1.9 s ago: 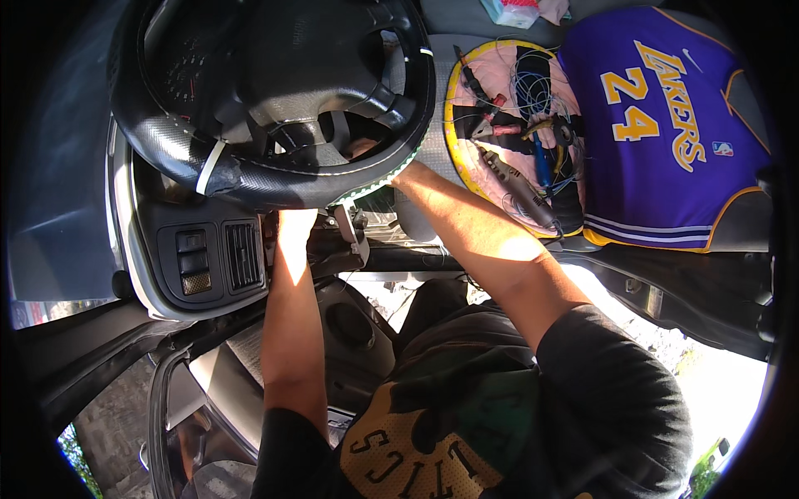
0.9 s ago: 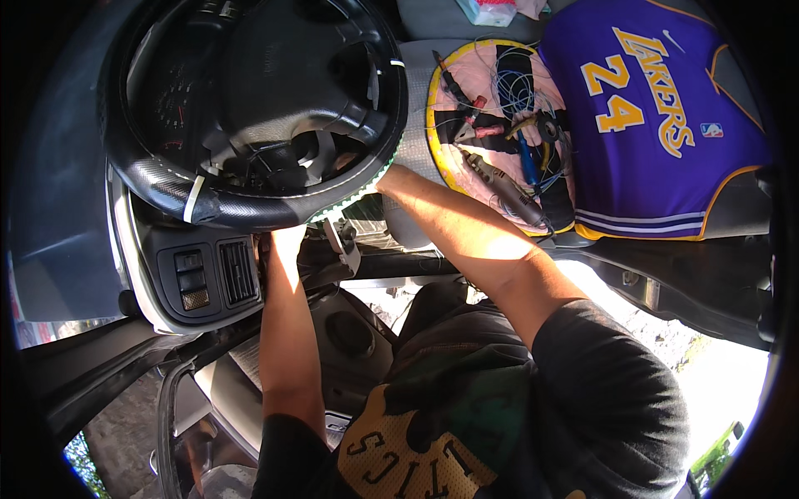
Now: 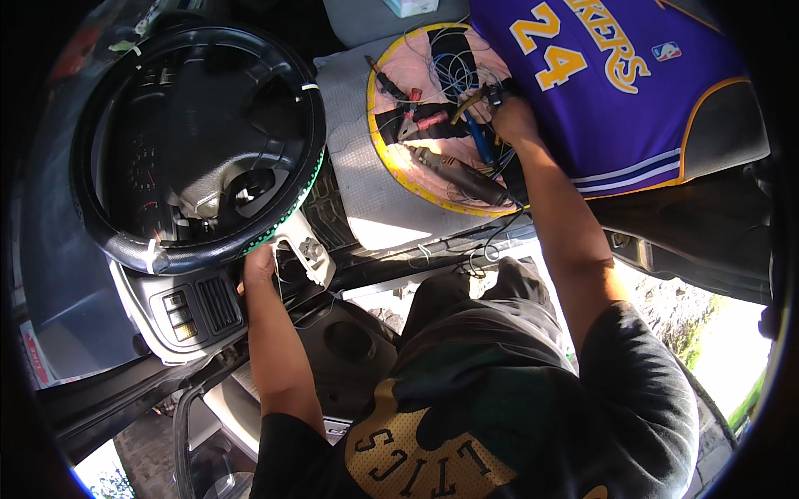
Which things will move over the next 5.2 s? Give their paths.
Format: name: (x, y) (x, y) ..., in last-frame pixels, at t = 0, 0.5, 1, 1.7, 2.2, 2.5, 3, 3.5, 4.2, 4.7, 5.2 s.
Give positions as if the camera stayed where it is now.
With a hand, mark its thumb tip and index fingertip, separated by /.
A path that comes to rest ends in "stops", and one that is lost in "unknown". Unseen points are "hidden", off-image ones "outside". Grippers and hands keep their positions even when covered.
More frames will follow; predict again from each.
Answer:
yellow-handled pliers: (472, 102) (472, 101) (412, 136) (323, 199) hidden hidden hidden (321, 199) hidden hidden hidden
left hand: (269, 224)/(267, 214) (261, 209)/(262, 199) (274, 203)/(275, 194) (271, 220)/(271, 212) (267, 219)/(270, 212) (259, 220)/(266, 212) (252, 224)/(260, 217) stops
right hand: (489, 106)/(498, 96) (468, 102)/(492, 97) (508, 119)/(512, 110) (348, 198)/(337, 181) (346, 197)/(326, 184) (340, 198)/(328, 185) (342, 205)/(334, 196) (343, 193)/(327, 177) (342, 198)/(323, 186) (336, 191)/(316, 178) (344, 215)/(340, 210)

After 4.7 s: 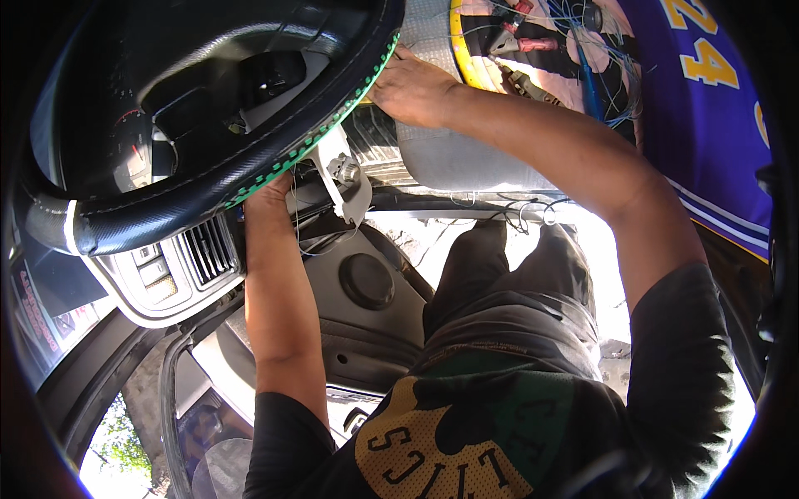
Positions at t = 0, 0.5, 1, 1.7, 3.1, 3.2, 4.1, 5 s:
right hand: (388, 98)/(362, 77) (392, 131)/(387, 122) (399, 109)/(376, 88) (400, 114)/(372, 97) (404, 113)/(384, 96) (398, 109)/(371, 92) (381, 130)/(392, 125) (394, 112)/(379, 102)

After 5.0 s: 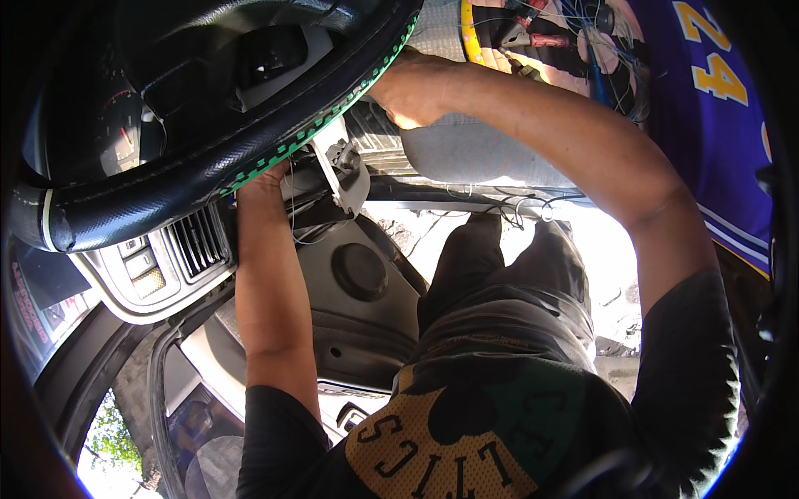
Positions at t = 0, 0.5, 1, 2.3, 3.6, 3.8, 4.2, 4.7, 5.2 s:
yellow-handled pliers: hidden hidden hidden hidden hidden hidden (468, 46) (500, 59) (500, 59)
left hand: (264, 104)/(275, 97) (256, 125)/(265, 115) (273, 105)/(280, 97) (260, 110)/(268, 99) (261, 108)/(272, 99) (261, 107)/(272, 99) (296, 91)/(298, 81) (312, 96)/(309, 84) (318, 94)/(311, 82)
right hand: (397, 98)/(382, 87) (391, 123)/(381, 118) (400, 91)/(368, 75) (383, 109)/(401, 99) (395, 79)/(361, 69) (395, 88)/(369, 77) (494, 86)/(484, 51) (359, 98)/(356, 99) (355, 84)/(356, 88)

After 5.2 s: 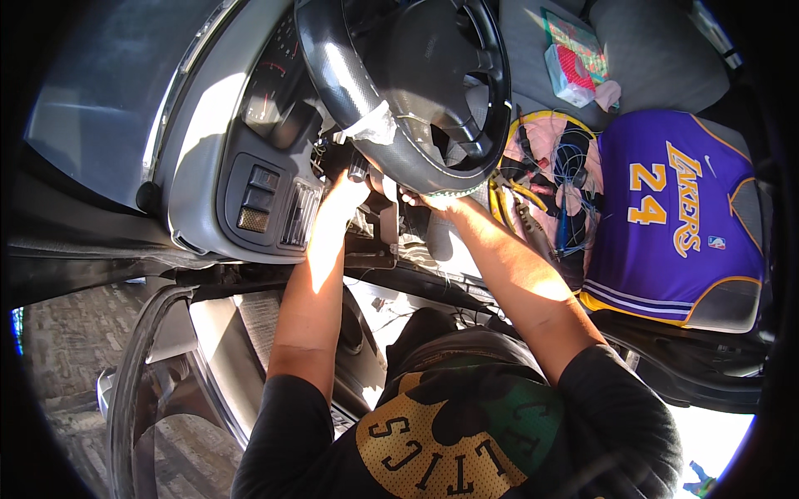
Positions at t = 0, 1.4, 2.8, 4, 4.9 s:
corded soldering iron: (533, 233) (533, 233) (536, 238) (448, 395) (406, 343)
left hand: (380, 174)/(376, 162) (414, 335)/(392, 323) (454, 440)/(448, 437) (461, 415)/(434, 403) (423, 352)/(404, 361)
right hand: (409, 179)/(407, 182) (452, 274)/(441, 235) (496, 253)/(505, 224) (498, 253)/(494, 230) (515, 264)/(508, 230)

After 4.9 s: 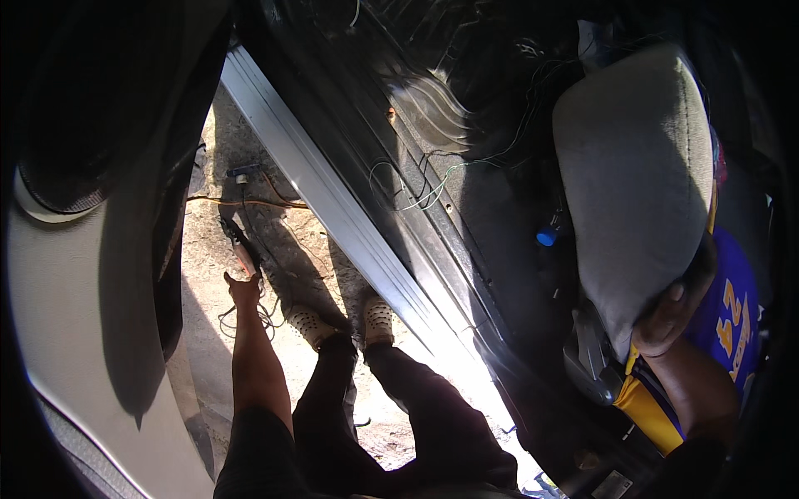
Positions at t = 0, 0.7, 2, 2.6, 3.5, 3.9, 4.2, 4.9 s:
corded soldering iron: (241, 249) (204, 369) hidden hidden hidden hidden hidden hidden
left hand: (257, 278)/(223, 274) (312, 471)/(270, 434) unknown
right hand: (675, 287)/(692, 224) (608, 258)/(640, 207) outside outside (637, 159)/(645, 141) (681, 143)/(664, 112) unknown

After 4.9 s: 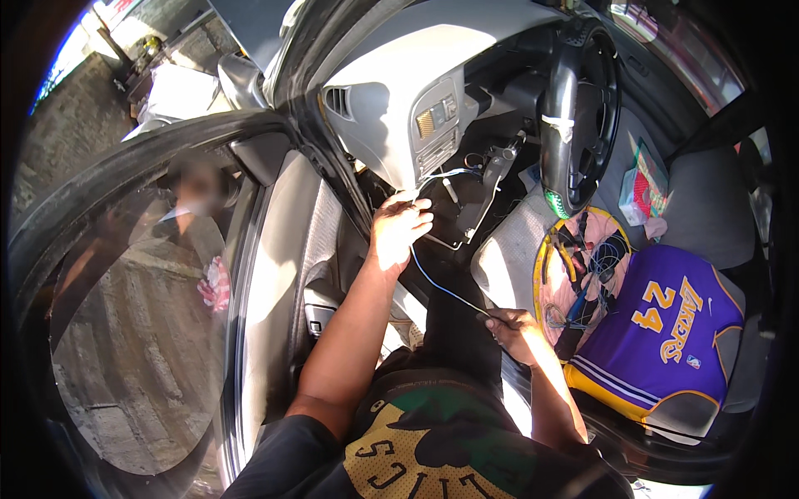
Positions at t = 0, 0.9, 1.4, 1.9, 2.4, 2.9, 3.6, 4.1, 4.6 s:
roll of black electrical tape: hidden hidden hidden hidden (596, 278) (598, 286) (546, 287) (495, 277) (497, 271)
blue and white wire strands: (413, 253) (415, 238) (403, 248) (409, 202) (395, 206) (399, 209) (399, 224) (432, 195) (432, 195)
left hand: (412, 209)/(413, 194) (411, 191)/(395, 175) (417, 215)/(414, 221) (401, 218)/(395, 218) (393, 221)/(392, 227) (397, 225)/(392, 229) (399, 219)/(394, 223) (452, 244)/(450, 229) (489, 274)/(490, 265)
right hand: (490, 322)/(485, 318) (462, 364)/(449, 357) (450, 367)/(434, 363) (447, 337)/(452, 316) (595, 282)/(600, 275) (593, 282)/(597, 286) (534, 294)/(543, 288) (485, 296)/(493, 282) (480, 292)/(488, 272)

